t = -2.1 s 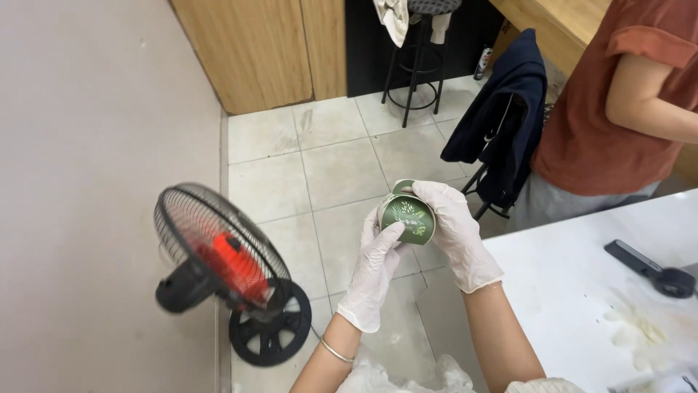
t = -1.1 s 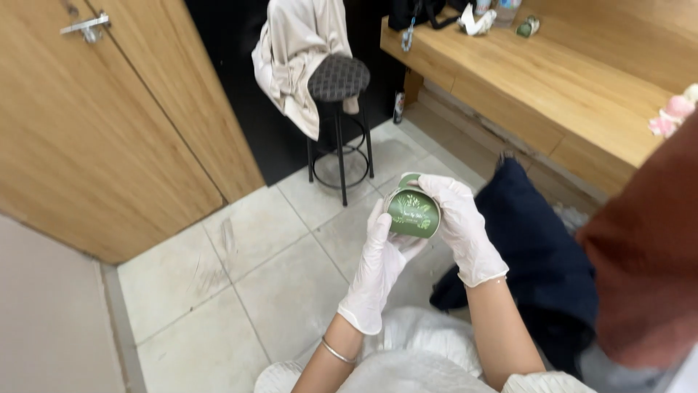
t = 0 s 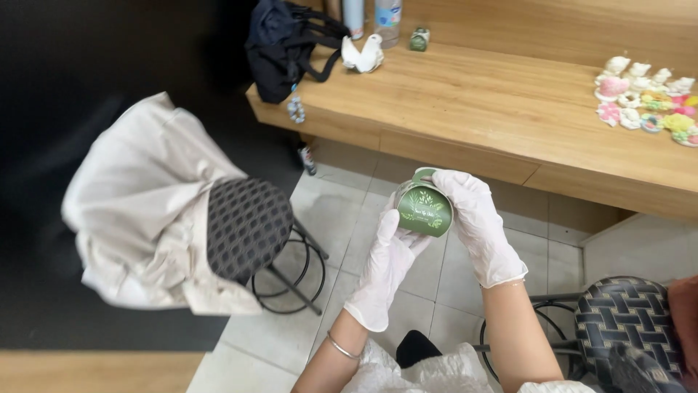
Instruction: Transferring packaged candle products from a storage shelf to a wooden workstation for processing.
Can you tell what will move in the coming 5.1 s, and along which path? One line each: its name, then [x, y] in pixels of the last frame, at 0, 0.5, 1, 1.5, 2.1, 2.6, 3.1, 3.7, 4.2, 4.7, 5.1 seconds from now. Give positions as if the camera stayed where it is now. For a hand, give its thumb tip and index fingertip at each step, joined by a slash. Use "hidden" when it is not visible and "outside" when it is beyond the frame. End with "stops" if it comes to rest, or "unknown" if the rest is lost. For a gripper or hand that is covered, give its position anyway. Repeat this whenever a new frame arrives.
green leaf-patterned candle box: [423, 206] [435, 153] [442, 130] [425, 110] [414, 92] hidden hidden hidden [399, 99] stops
left hand: [389, 212]/[403, 189] [405, 153]/[416, 141] [418, 132]/[430, 131] [403, 112]/[415, 117] [391, 86]/[389, 70] [400, 93]/[396, 88] [405, 78]/[400, 73] [399, 93]/[395, 87] [386, 77]/[380, 59] [348, 109]/[337, 88] [297, 138]/[272, 115]
right hand: [440, 176]/[430, 174] [447, 130]/[436, 130] [453, 109]/[446, 111] [435, 99]/[431, 100] [420, 84]/[421, 82] [421, 81]/[428, 80] [430, 63]/[426, 68] [443, 78]/[432, 75] [412, 82]/[416, 78] [349, 112]/[345, 94] [292, 136]/[281, 107]

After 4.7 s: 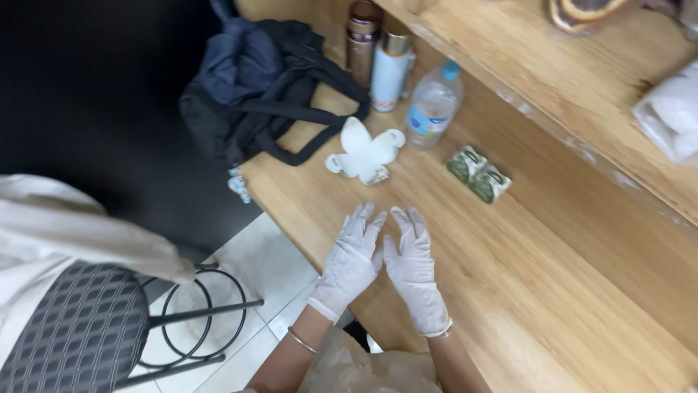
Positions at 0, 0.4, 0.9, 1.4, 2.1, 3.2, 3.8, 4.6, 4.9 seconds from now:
left hand: [381, 251]/[381, 213] [276, 281]/[254, 236] [135, 299]/[103, 265] [12, 352]/outside outside outside outside unknown
right hand: [388, 239]/[396, 211] [278, 264]/[278, 221] [142, 287]/[121, 241] [9, 340]/outside outside outside outside unknown

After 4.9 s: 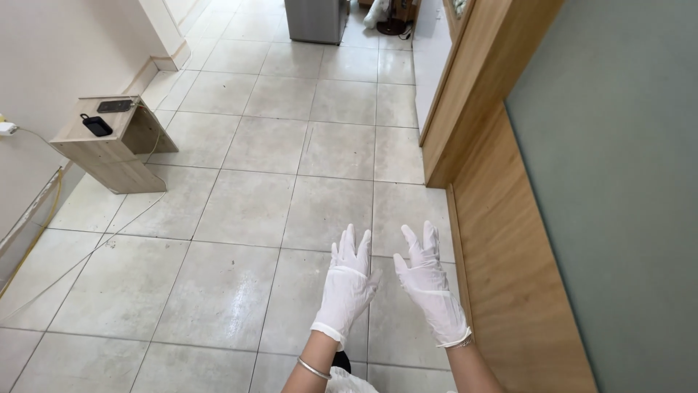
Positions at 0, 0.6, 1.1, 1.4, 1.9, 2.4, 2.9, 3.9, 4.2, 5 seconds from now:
left hand: [379, 273]/[364, 229] [368, 128]/[364, 94] [385, 61]/[383, 34] [391, 31]/[391, 4] outside outside outside outside outside outside
right hand: [397, 259]/[407, 227] [387, 130]/[396, 106] [394, 64]/[404, 46] [401, 36]/[411, 19] [419, 3]/outside outside outside outside outside outside

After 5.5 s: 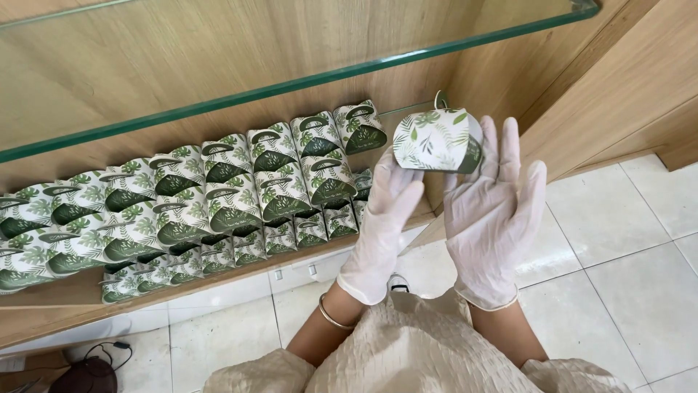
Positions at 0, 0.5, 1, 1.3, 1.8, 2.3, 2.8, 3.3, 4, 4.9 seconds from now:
green leaf-patterned candle box: [436, 141] [426, 167] [411, 179] [427, 208] [528, 286] outside outside outside outside outside
left hand: [421, 189]/[405, 137] [384, 167]/[394, 139] [364, 174]/[401, 165] [380, 182]/[437, 195] [502, 241]/[556, 278] [683, 240]/outside outside outside outside outside
right hand: [547, 168]/[504, 116] [509, 206]/[492, 137] [510, 229]/[492, 162] [524, 210]/[504, 175] [587, 256]/[553, 257] outside outside outside outside outside

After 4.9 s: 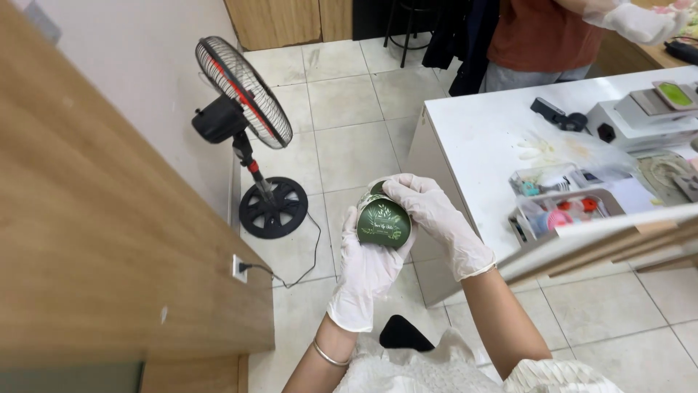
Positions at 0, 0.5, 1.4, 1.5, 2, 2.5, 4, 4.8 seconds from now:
green leaf-patterned candle box: [383, 217] [354, 65] outside outside outside outside outside [614, 10]
left hand: [350, 206]/[385, 196] [332, 58]/[356, 53] outside outside outside outside outside [578, 1]/[581, 18]
right hand: [387, 184]/[380, 189] [356, 43]/[350, 51] outside outside outside outside outside [602, 36]/[624, 25]

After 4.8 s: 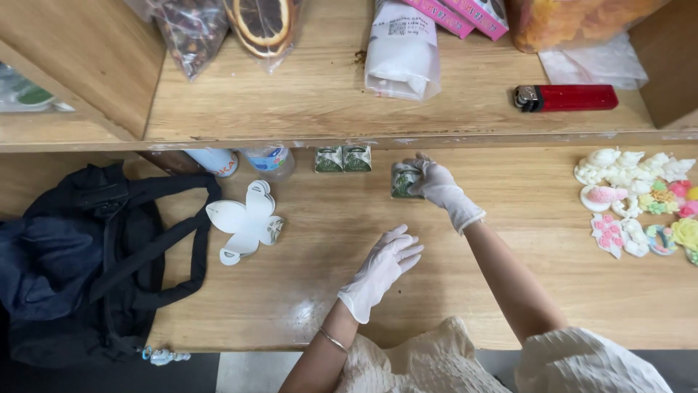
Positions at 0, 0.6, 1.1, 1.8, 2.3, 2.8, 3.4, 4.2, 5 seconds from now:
green leaf-patterned candle box: [408, 180] [383, 150] [370, 148] [354, 146] [340, 168] [340, 168] [340, 168] hidden hidden
left hand: [405, 241]/[405, 228] [385, 230]/[393, 223] [371, 228]/[379, 224] [362, 229]/[370, 224] [341, 254]/[327, 238] [310, 306]/[274, 293] outside outside outside
right hand: [411, 193]/[405, 162] [377, 137]/[382, 120] [370, 125]/[374, 112] [362, 140]/[364, 133] [367, 229]/[366, 200] [329, 280]/[322, 243] outside/[219, 354] outside outside

